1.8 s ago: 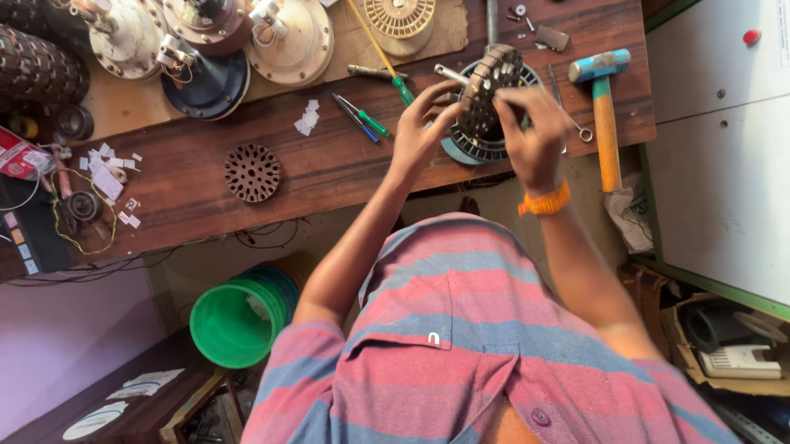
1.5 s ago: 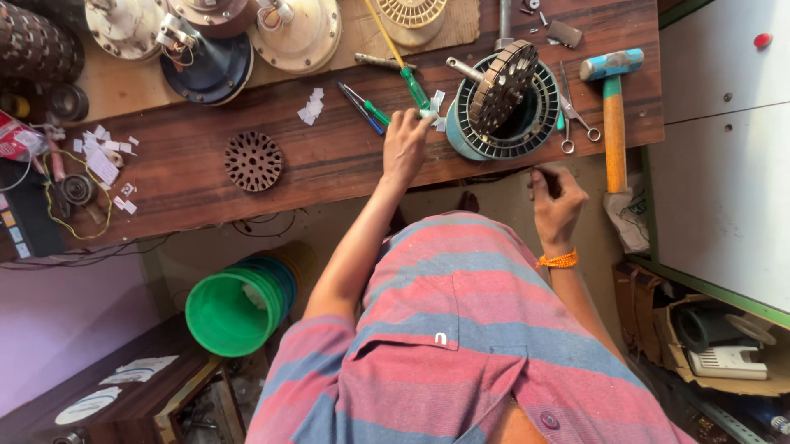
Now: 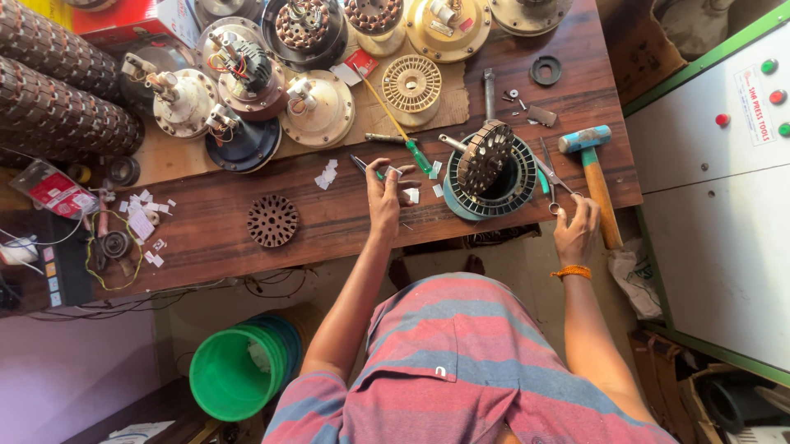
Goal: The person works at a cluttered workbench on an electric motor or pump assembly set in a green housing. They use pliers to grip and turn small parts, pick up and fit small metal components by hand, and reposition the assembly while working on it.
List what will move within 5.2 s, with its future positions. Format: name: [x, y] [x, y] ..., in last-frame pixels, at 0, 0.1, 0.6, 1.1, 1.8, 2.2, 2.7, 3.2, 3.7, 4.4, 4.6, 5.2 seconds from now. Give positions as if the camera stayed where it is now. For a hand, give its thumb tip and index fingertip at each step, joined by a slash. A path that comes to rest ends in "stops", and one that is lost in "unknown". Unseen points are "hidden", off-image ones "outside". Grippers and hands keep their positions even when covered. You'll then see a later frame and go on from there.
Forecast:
steel scissors: [554, 180] [553, 181] [561, 200] [459, 229] [448, 234] [443, 232] [442, 238] [441, 236] [515, 175] [518, 200] [513, 195] [443, 233]
small white insulation paper piece: [383, 174] [386, 173] [405, 168] [435, 174] [426, 202] [424, 195] [413, 199] [407, 198] [452, 200] [469, 219] [457, 214] [424, 199]
left hand: [392, 167]/[390, 160] [388, 168]/[386, 163] [399, 170]/[394, 163] [438, 191]/[431, 178] [423, 209]/[418, 154] [418, 196]/[427, 189] [412, 201]/[419, 198] [408, 200]/[412, 194] [436, 225]/[447, 189] [465, 219]/[461, 212] [465, 229]/[472, 225] [422, 201]/[405, 147]
right hand: [557, 200]/[573, 181] [556, 197]/[569, 178] [548, 231]/[546, 212] [476, 297]/[445, 269] [483, 293]/[446, 276] [464, 289]/[437, 267] [460, 287]/[444, 275] [464, 283]/[453, 277] [476, 225]/[468, 195] [471, 221]/[476, 213] [467, 218]/[471, 210] [466, 291]/[434, 273]

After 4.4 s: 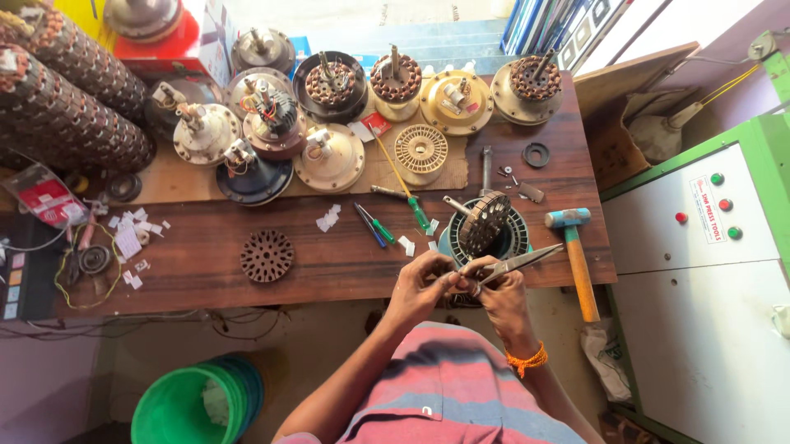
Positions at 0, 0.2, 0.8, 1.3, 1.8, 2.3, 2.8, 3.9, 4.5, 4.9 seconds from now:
steel scissors: [505, 265] [502, 259] [437, 286] [436, 288] [429, 292] [435, 293] [434, 293] [432, 289] [439, 292] [443, 296]
small white insulation paper piece: [459, 277] [449, 271] [422, 253] [414, 254] [405, 261] [413, 261] [411, 257] [411, 255] [416, 259] [418, 262]
left hand: [456, 276]/[453, 270] [456, 285]/[463, 282] [421, 254]/[410, 205] [410, 251]/[415, 248] [402, 261]/[409, 259] [410, 262]/[413, 259] [409, 257]/[411, 256] [409, 254]/[411, 253] [413, 257]/[415, 258] [416, 260]/[419, 262]
right hand: [461, 279]/[465, 273] [456, 276]/[461, 269] [453, 344]/[422, 326] [453, 346]/[429, 331] [450, 355]/[439, 342] [455, 354]/[432, 330] [452, 348]/[437, 336] [450, 341]/[438, 334] [459, 347]/[452, 342] [465, 353]/[460, 346]

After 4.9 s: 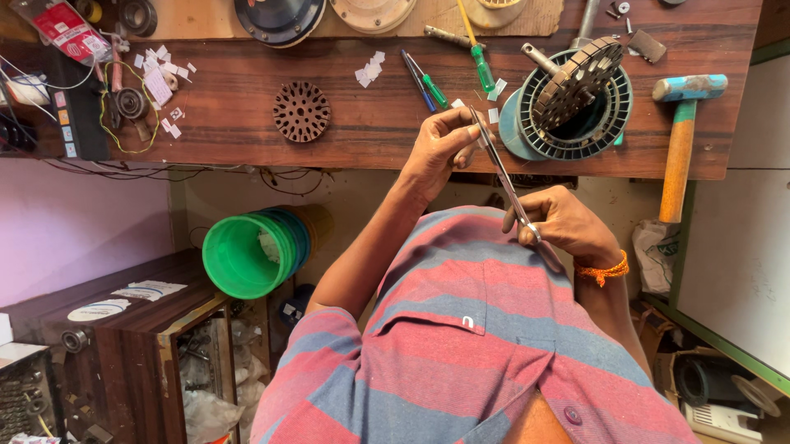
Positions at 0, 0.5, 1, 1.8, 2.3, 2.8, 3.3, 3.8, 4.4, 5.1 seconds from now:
steel scissors: [504, 176] [509, 188] [653, 152] [648, 130] stops
small white insulation paper piece: [479, 131] [481, 147] [456, 110] [537, 166] [526, 168] [523, 155] [533, 179] [541, 173] [559, 80] hidden
left hand: [476, 128]/[479, 130] [478, 147]/[480, 147] [449, 109]/[453, 99] [529, 170]/[530, 158] [520, 171]/[518, 164] [517, 156]/[513, 153] [527, 183]/[524, 177] [535, 180]/[518, 177] [543, 94]/[547, 61] [544, 99]/[552, 70]
right hand: [517, 241]/[512, 233] [529, 249]/[526, 242] [622, 175]/[629, 167] [538, 173]/[547, 162] [529, 173]/[534, 168] [530, 154]/[533, 149] [542, 183]/[546, 179] [553, 181]/[549, 180] [563, 80]/[574, 76] [567, 91]/[576, 87]

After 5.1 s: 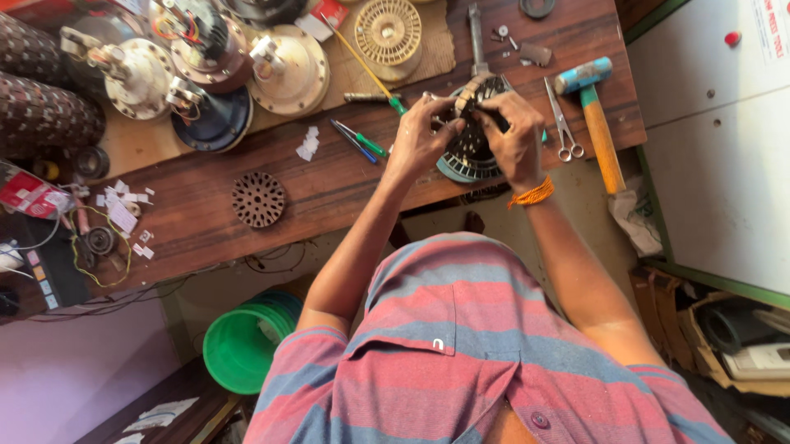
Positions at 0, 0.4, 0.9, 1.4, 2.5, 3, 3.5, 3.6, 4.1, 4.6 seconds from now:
steel scissors: [560, 122] [560, 122] [560, 122] [560, 122] [565, 121] [559, 146] [474, 187] [454, 186] [448, 199] [447, 200]
teal cylindrical motor housing: [475, 144] [480, 136] [481, 121] stops
small white insulation paper piece: hidden hidden [430, 161] [455, 185] [462, 198] [446, 168] [449, 163] [437, 156] [427, 152] [422, 150]
left hand: [462, 124]/[460, 99] [431, 145]/[429, 128] [444, 190]/[432, 151] [454, 180]/[454, 178] [464, 203]/[456, 198] [441, 165]/[442, 162] [442, 151]/[430, 113] [432, 144]/[412, 105] [420, 144]/[429, 139] [414, 141]/[423, 140]
right hand: [477, 113]/[483, 107] [534, 151]/[540, 134] [532, 137]/[527, 130] [470, 189]/[462, 184] [555, 147]/[560, 142] [549, 169]/[577, 141] [476, 249]/[447, 223] [460, 262]/[445, 241] [465, 267]/[442, 250] [467, 261]/[445, 245]

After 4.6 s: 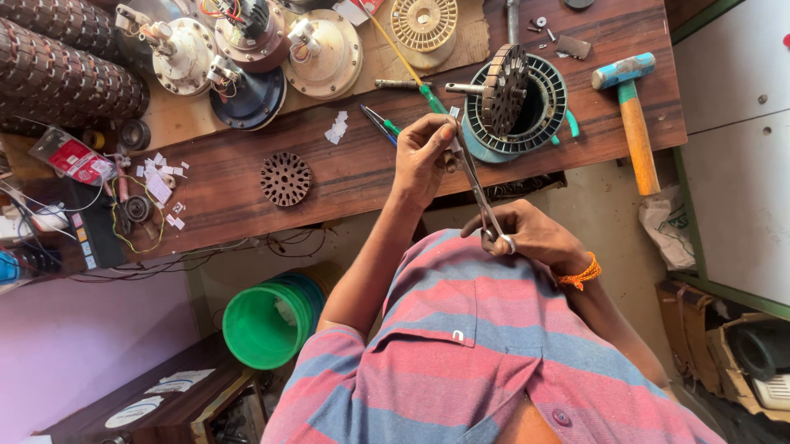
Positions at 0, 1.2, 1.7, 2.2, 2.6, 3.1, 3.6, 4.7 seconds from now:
steel scissors: [476, 187] [477, 203] [478, 203] [577, 149] [555, 154] [560, 158] [526, 149] [471, 186]
small white insulation paper piece: [453, 138] [443, 160] [442, 160] [480, 178] [494, 191] [487, 179] [480, 166] [456, 148]
left hand: [446, 128]/[454, 127] [438, 154]/[447, 150] [436, 155]/[442, 151] [474, 184]/[485, 138] [491, 195]/[497, 173] [506, 197]/[513, 192] [474, 162]/[471, 150] [447, 145]/[457, 137]
right hand: [491, 254]/[469, 237] [501, 266]/[494, 255] [504, 258]/[496, 254] [521, 202]/[514, 167] [503, 198]/[505, 184] [508, 184]/[514, 172] [489, 206]/[481, 188] [482, 255]/[456, 223]

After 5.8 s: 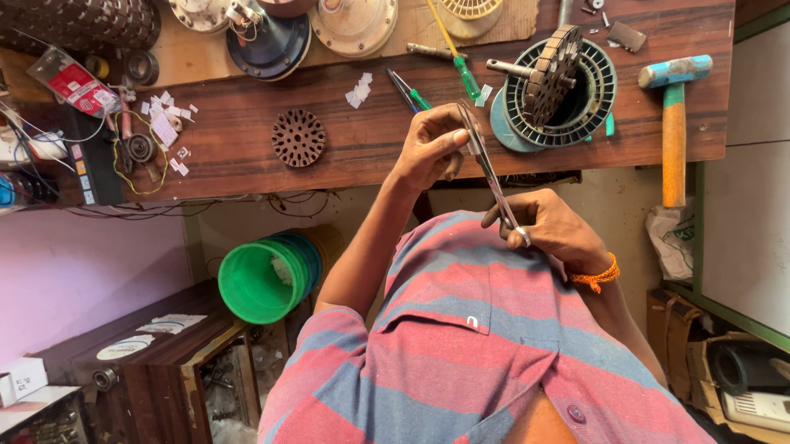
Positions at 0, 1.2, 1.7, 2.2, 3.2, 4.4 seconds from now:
steel scissors: [491, 178] [646, 124] [673, 126] stops
small white insulation paper piece: [473, 143] [462, 147] [524, 176] [518, 169] [532, 149] [576, 96]
left hand: [464, 133]/[471, 132] [457, 141]/[458, 136] [511, 179]/[519, 151] [514, 168]/[514, 162] [526, 169]/[529, 149] [527, 113]/[512, 70]
right hand: [502, 245]/[489, 227] [622, 164]/[647, 151] [527, 185]/[534, 168] [522, 173]/[526, 168] [530, 149]/[534, 148] [577, 104]/[589, 99]

